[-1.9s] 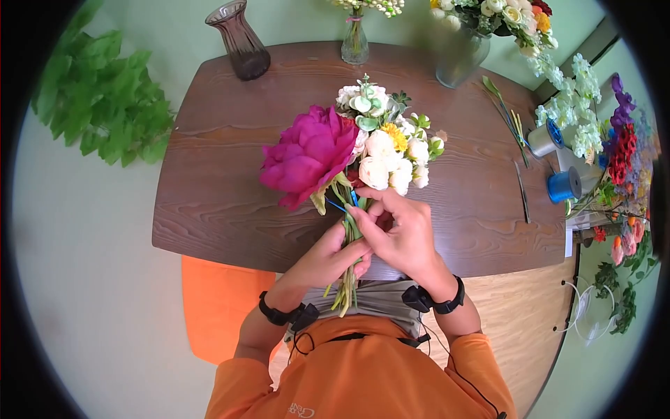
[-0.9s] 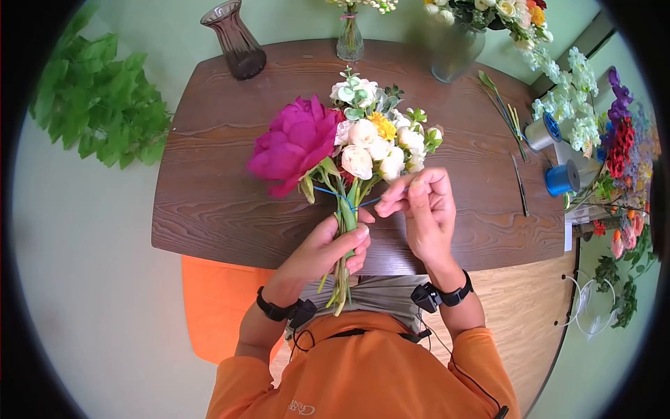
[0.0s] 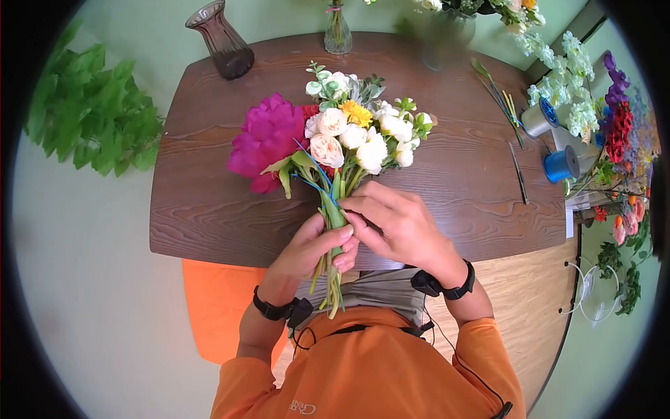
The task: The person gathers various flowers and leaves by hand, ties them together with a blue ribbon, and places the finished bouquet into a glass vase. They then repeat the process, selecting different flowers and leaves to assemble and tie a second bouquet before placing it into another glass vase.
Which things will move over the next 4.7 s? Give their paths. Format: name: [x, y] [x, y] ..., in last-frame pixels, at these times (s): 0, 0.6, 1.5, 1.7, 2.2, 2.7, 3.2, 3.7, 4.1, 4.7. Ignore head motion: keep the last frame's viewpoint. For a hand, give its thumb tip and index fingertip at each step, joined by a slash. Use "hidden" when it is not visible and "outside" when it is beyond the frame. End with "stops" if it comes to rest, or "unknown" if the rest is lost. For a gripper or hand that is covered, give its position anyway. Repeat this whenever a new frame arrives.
mixed bouquet with magenta peony: [330, 149] [329, 150] [325, 153] [324, 153] [328, 154] [327, 154] [332, 152] [331, 152] [322, 158] [316, 142]
blue ribbon piece: [330, 193] [328, 192] [322, 203] [323, 203] [327, 201] [328, 196] [330, 203] [332, 202] [320, 206] [317, 186]
left hand: [348, 229]/[351, 226] [351, 232]/[352, 225] [326, 224]/[353, 201] [328, 229]/[341, 222] [339, 226]/[347, 222] [346, 232]/[349, 225] [341, 237]/[352, 223] [344, 229]/[350, 218] [318, 212]/[301, 200] [312, 194]/[304, 184]
right hand: [357, 217]/[349, 205] [349, 205]/[342, 195] [366, 200]/[364, 192] [347, 214]/[344, 204] [347, 210]/[349, 197] [351, 212]/[350, 200] [354, 221]/[354, 205] [354, 211]/[361, 203] [344, 213]/[347, 200] [333, 196]/[339, 181]

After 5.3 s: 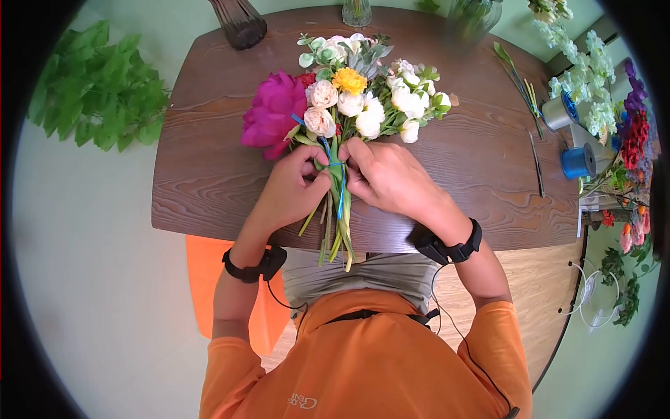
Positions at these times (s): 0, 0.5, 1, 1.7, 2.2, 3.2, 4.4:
mixed bouquet with magenta peony: [339, 118] [341, 116] [340, 111] [343, 115] [347, 113] [349, 117] [352, 114]
blue ribbon piece: [337, 166] [338, 167] [340, 156] [335, 159] [333, 153] hidden [565, 165]
left hand: [325, 173]/[323, 164] [327, 172]/[324, 163] [328, 167]/[324, 161] [325, 173]/[323, 168] [326, 159]/[319, 153] [316, 159]/[309, 147] [349, 187]/[321, 143]
right hand: [356, 175]/[355, 158] [357, 177]/[357, 159] [356, 165]/[367, 152] [361, 163]/[368, 150] [364, 168]/[367, 152] [381, 163]/[374, 161] [559, 175]/[561, 170]

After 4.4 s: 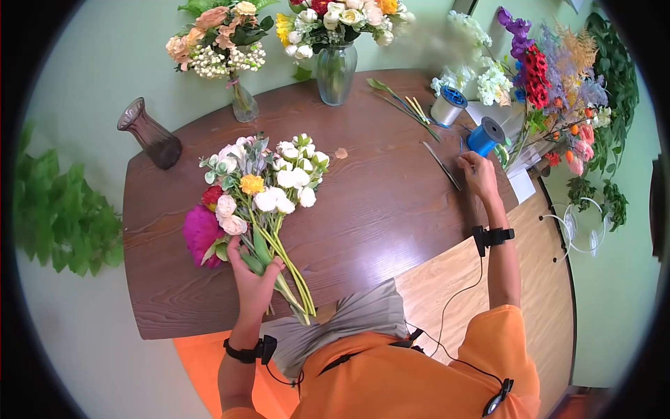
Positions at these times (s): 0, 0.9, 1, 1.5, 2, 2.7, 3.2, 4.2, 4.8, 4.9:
mixed bouquet with magenta peony: [255, 206] [256, 211] [256, 211] [245, 201] [250, 184] [251, 189] [258, 190] stops
blue ribbon piece: [464, 152] [460, 167] stops
small pink flower and eucalyptus sprig: hidden hidden hidden hidden [196, 190] [188, 201] [148, 198] [150, 198] [165, 209] [155, 216]
pink rose sprig with grey-green leaves: hidden hidden hidden hidden [232, 136] [222, 149] stops
yellow tulip with white flower stem: hidden hidden hidden hidden [229, 165] [219, 174] [202, 189] [217, 185] stops
left hand: [275, 262]/[244, 235] [270, 270]/[236, 242] [260, 281]/[226, 255] [244, 241]/[236, 229] [253, 231]/[234, 208] [238, 224]/[232, 217] [185, 220]/[182, 216] [174, 230]/[173, 223] [189, 238]/[183, 230] [210, 234]/[207, 226]
right hand: [463, 163]/[465, 156] [298, 240]/[302, 238] [285, 244]/[287, 240] [250, 234]/[246, 216] [264, 198]/[248, 206] [248, 215]/[244, 217] [252, 216]/[248, 219] [250, 224]/[252, 217] [251, 218]/[253, 212] [250, 217]/[250, 213]

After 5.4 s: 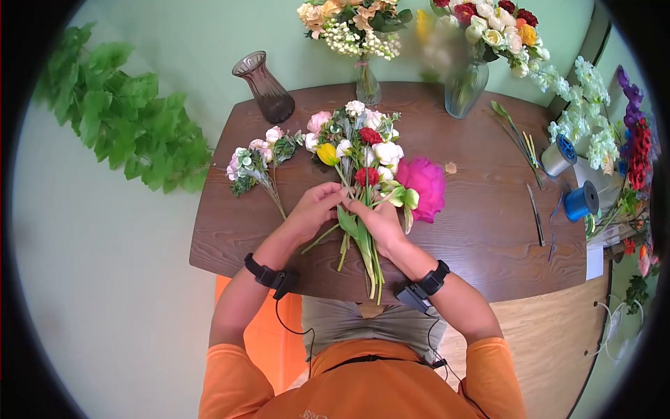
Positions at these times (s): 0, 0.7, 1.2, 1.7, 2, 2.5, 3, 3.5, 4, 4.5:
mixed bouquet with magenta peony: [370, 172] [374, 171] [365, 182] [388, 161] [388, 164] [407, 162] [405, 154] [398, 145] [424, 144] [444, 149]
pink rose sprig with grey-green leaves: [337, 131] [301, 105] [301, 117] [256, 105] [258, 108] [309, 118] [326, 140] stops
white blossom sprig with green leaves: hidden hidden hidden [366, 101] [367, 110] [395, 98] [385, 92] [367, 90] [398, 98] [421, 80]
yellow tulip with white flower stem: [329, 156] [332, 135] [307, 162] [352, 125] [354, 129] [380, 118] [372, 115] [358, 115] [374, 121] [370, 124]
left hand: [343, 189]/[350, 191] [316, 177]/[314, 173] [307, 166]/[308, 165] [267, 171]/[263, 167] [266, 183]/[260, 179] [314, 181]/[315, 176] [331, 191]/[330, 184] [370, 193]/[380, 189] [406, 186]/[411, 180] [396, 171]/[399, 165]
right hand: [350, 197]/[347, 195] [353, 189]/[340, 179] [350, 198]/[327, 197] [363, 180]/[351, 170] [365, 181]/[354, 172] [378, 171]/[371, 158] [375, 173]/[369, 158] [375, 172]/[363, 159] [416, 154]/[387, 157] [405, 171]/[397, 160]

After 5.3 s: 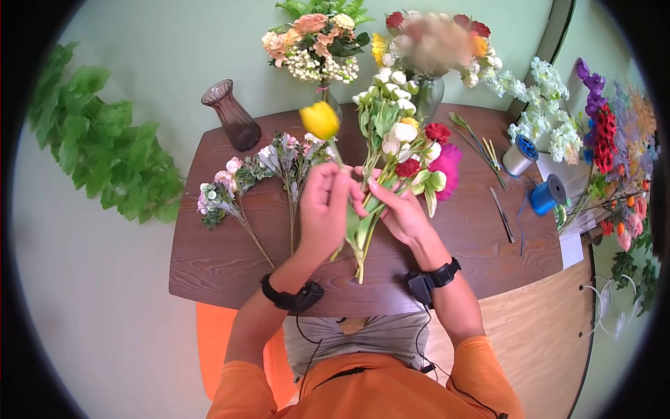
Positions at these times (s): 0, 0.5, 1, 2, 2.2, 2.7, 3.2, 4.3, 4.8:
mixed bouquet with magenta peony: [406, 166] [395, 173] [385, 176] [388, 188] [388, 186] [385, 190] [401, 187] [395, 188] [405, 185]
white blossom sprig with green leaves: [384, 110] [369, 115] [358, 132] [353, 127] [300, 112] [271, 138] [275, 142] [252, 166] [252, 166]
yellow tulip with white flower stem: [321, 123] [309, 152] [327, 155] [364, 159] [361, 168] [342, 169] [382, 157] [369, 160] [364, 161]
left hand: [345, 176]/[347, 172] [333, 197]/[339, 188] [339, 204]/[342, 187] [341, 210]/[351, 201] [327, 198]/[335, 187] [294, 204]/[302, 192] [300, 211]/[309, 198] [299, 219]/[306, 207] [355, 212]/[358, 209]
right hand: [374, 182]/[360, 172] [353, 199]/[344, 185] [350, 201]/[345, 198] [369, 215]/[360, 223] [368, 211]/[359, 213] [340, 213]/[337, 214] [365, 185]/[357, 189] [356, 192]/[349, 194] [357, 193]/[351, 191]

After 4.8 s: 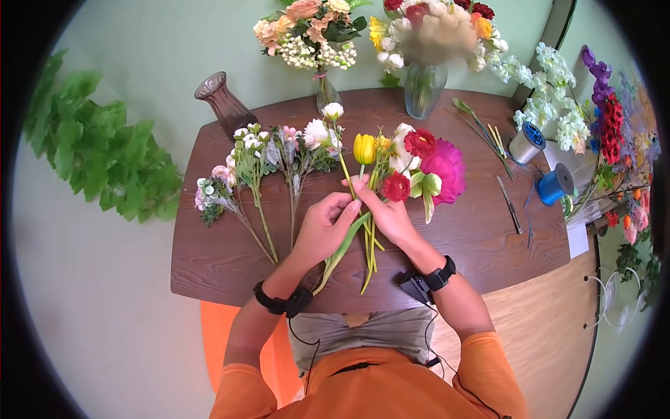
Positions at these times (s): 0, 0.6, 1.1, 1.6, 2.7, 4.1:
mixed bouquet with magenta peony: [408, 175] [412, 177] [402, 177] [436, 169] [443, 142] [342, 125]
yellow tulip with white flower stem: [364, 151] [334, 141] [249, 137] [169, 158] [237, 138] [241, 125]
left hand: [356, 205]/[359, 202] [345, 186]/[352, 184] [279, 172]/[291, 166] [199, 168]/[213, 147] [262, 160]/[286, 151] [269, 138]/[285, 134]
right hand: [358, 185]/[351, 183] [358, 183]/[348, 186] [369, 174]/[355, 186] [413, 152]/[393, 160] [409, 149]/[389, 158] [305, 174]/[307, 152]

